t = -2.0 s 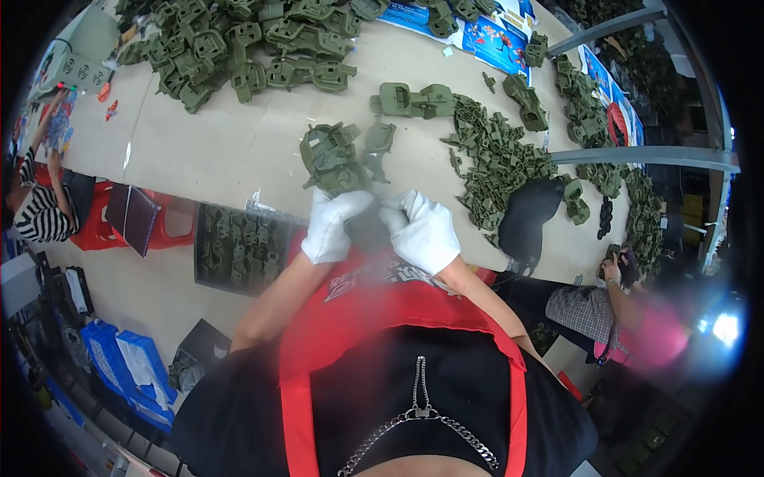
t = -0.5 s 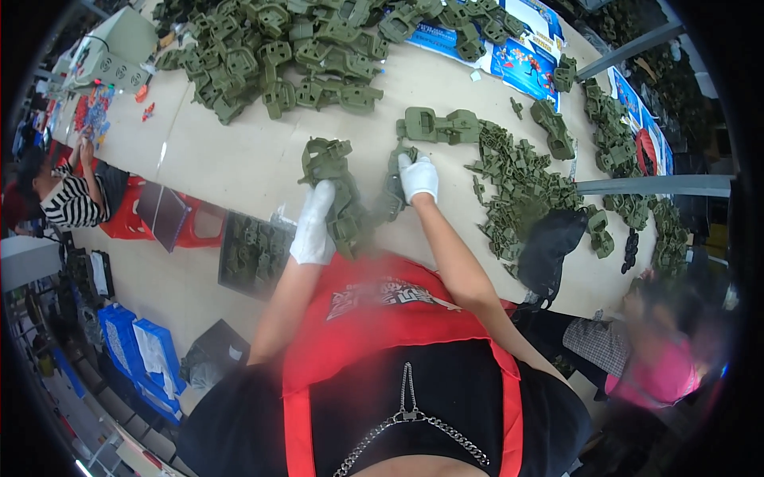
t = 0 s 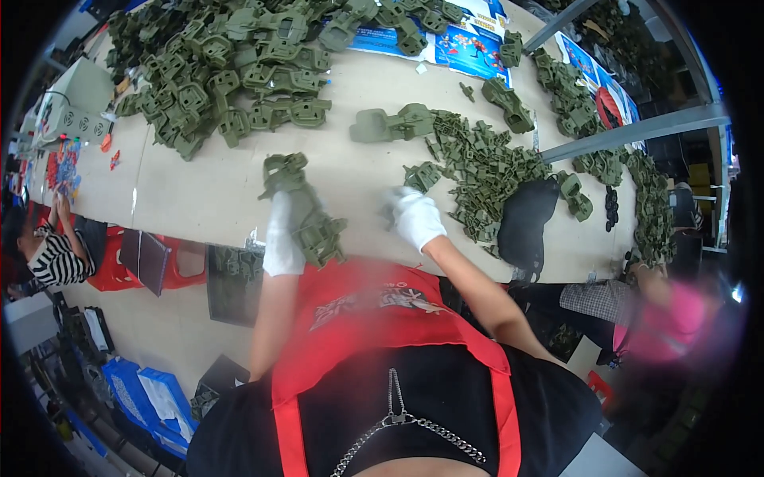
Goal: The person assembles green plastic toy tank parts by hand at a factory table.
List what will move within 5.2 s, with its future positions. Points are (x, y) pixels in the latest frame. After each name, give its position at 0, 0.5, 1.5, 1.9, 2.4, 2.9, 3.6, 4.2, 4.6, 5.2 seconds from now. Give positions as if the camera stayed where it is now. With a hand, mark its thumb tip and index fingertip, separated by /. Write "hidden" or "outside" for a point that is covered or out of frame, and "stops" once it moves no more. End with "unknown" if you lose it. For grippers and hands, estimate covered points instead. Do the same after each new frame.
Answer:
green toy vehicle body shell: (303, 209) (335, 197) (328, 170) (331, 175) (329, 175) (316, 192) (337, 216) (353, 215) (331, 206) (337, 188)
green toy vehicle chassis plate: (415, 181) (406, 198) hidden hidden hidden (398, 200) (377, 203) (377, 203) (388, 187) hidden
left hand: (277, 193)/(308, 186) (296, 195)/(342, 172) (331, 178)/(339, 150) (307, 178)/(325, 154) (309, 186)/(329, 152) (303, 176)/(313, 170) (356, 225)/(354, 204) (366, 225)/(363, 207) (305, 199)/(333, 183) (355, 205)/(346, 171)
right hand: (393, 212)/(394, 202) (413, 185)/(418, 162) (383, 239)/(399, 183) (362, 251)/(405, 196) (364, 260)/(400, 212) (407, 231)/(426, 226) (378, 244)/(385, 242) (366, 175)/(371, 174) (394, 179)/(393, 163) (365, 189)/(356, 167)

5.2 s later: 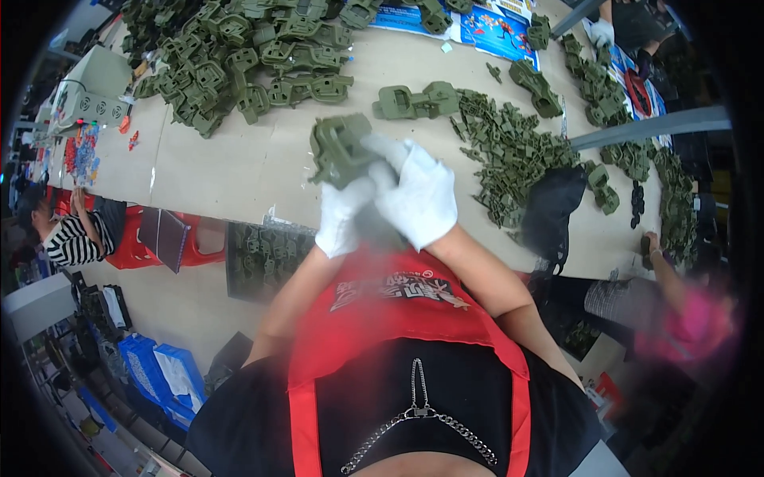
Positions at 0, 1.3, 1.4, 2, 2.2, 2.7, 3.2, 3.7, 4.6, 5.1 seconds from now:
green toy vehicle body shell: (350, 161) (349, 175) (365, 179) (395, 246) (393, 244) (397, 246) (394, 244) (401, 243) (374, 248) (377, 249)
green toy vehicle chassis plate: hidden (361, 164) (372, 168) (404, 237) (400, 233) (404, 228) (410, 218) (397, 237) hidden hidden
left hand: (368, 178)/(360, 145) (340, 223)/(354, 185) (359, 243)/(367, 208) (398, 278)/(389, 224) (399, 272)/(385, 229) (404, 268)/(396, 210) (399, 248)/(395, 215) (380, 262)/(370, 216) (375, 263)/(366, 227) (377, 269)/(358, 218)
right hand: (379, 162)/(370, 140) (401, 205)/(393, 163) (409, 207)/(402, 162) (415, 272)/(406, 211) (406, 263)/(399, 200) (411, 247)/(412, 208) (419, 228)/(418, 193) (448, 223)/(454, 187) (378, 253)/(374, 230) (376, 260)/(366, 232)

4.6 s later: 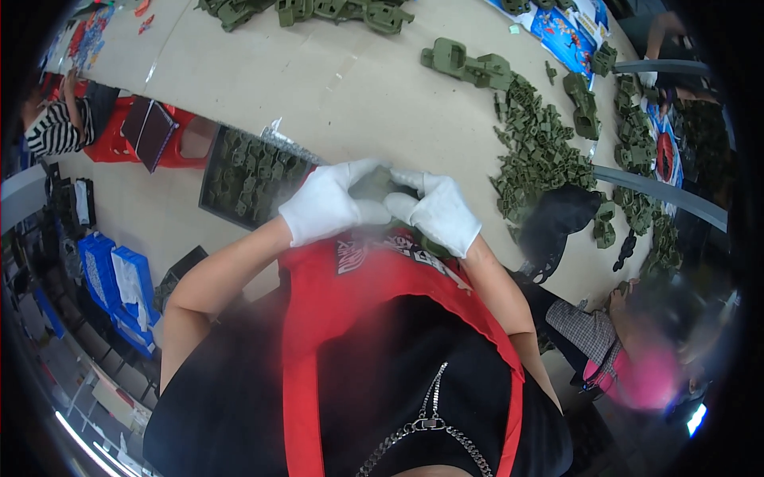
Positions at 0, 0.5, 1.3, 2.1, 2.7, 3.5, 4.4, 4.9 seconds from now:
green toy vehicle body shell: (388, 197) (394, 199) (416, 211) (427, 215) (421, 203) (478, 121) (412, 195) (396, 205)
green toy vehicle chassis plate: hidden hidden (418, 204) (437, 208) (430, 193) (482, 113) hidden hidden
left hand: (388, 213)/(386, 171) (388, 221)/(381, 158) (353, 236)/(364, 141) (424, 248)/(420, 192) (425, 229)/(418, 176) (446, 195)/(437, 115) (395, 217)/(404, 160) (398, 228)/(407, 189)
right hand: (392, 203)/(391, 177) (392, 211)/(386, 176) (446, 259)/(449, 192) (433, 235)/(451, 180) (436, 214)/(444, 166) (487, 135)/(521, 120) (410, 219)/(410, 175) (414, 199)/(416, 173)

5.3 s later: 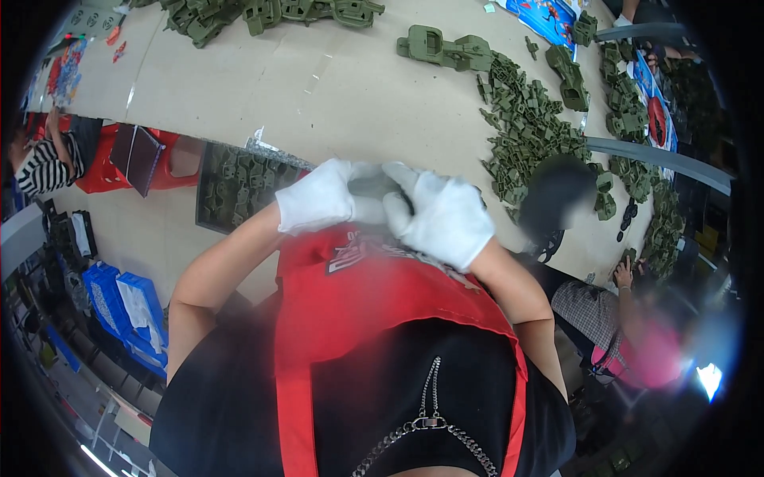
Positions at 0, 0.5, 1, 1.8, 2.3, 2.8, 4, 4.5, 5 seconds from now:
green toy vehicle body shell: (376, 197) (390, 206) (417, 204) (401, 177) (417, 158) (620, 115) hidden hidden hidden
left hand: (388, 219)/(395, 176) (384, 230)/(387, 177) (367, 236)/(377, 177) (406, 207)/(411, 160) (410, 184)/(410, 145) (371, 107)/(367, 95) (386, 106)/(390, 88) (388, 105)/(391, 88) (383, 100)/(386, 83)
right hand: (399, 201)/(399, 167) (405, 227)/(405, 186) (452, 230)/(450, 159) (414, 167)/(422, 136) (430, 156)/(438, 123) (631, 132)/(620, 106) (548, 144)/(552, 143) (464, 294)/(463, 291) (441, 261)/(432, 252)

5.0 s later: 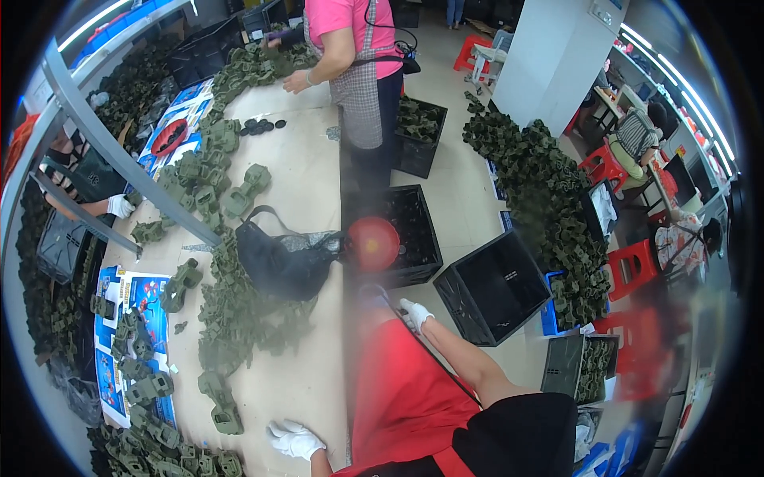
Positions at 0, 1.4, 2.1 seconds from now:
right hand: (402, 300)/(398, 312) (390, 308)/(389, 320) (354, 266)/(355, 252)

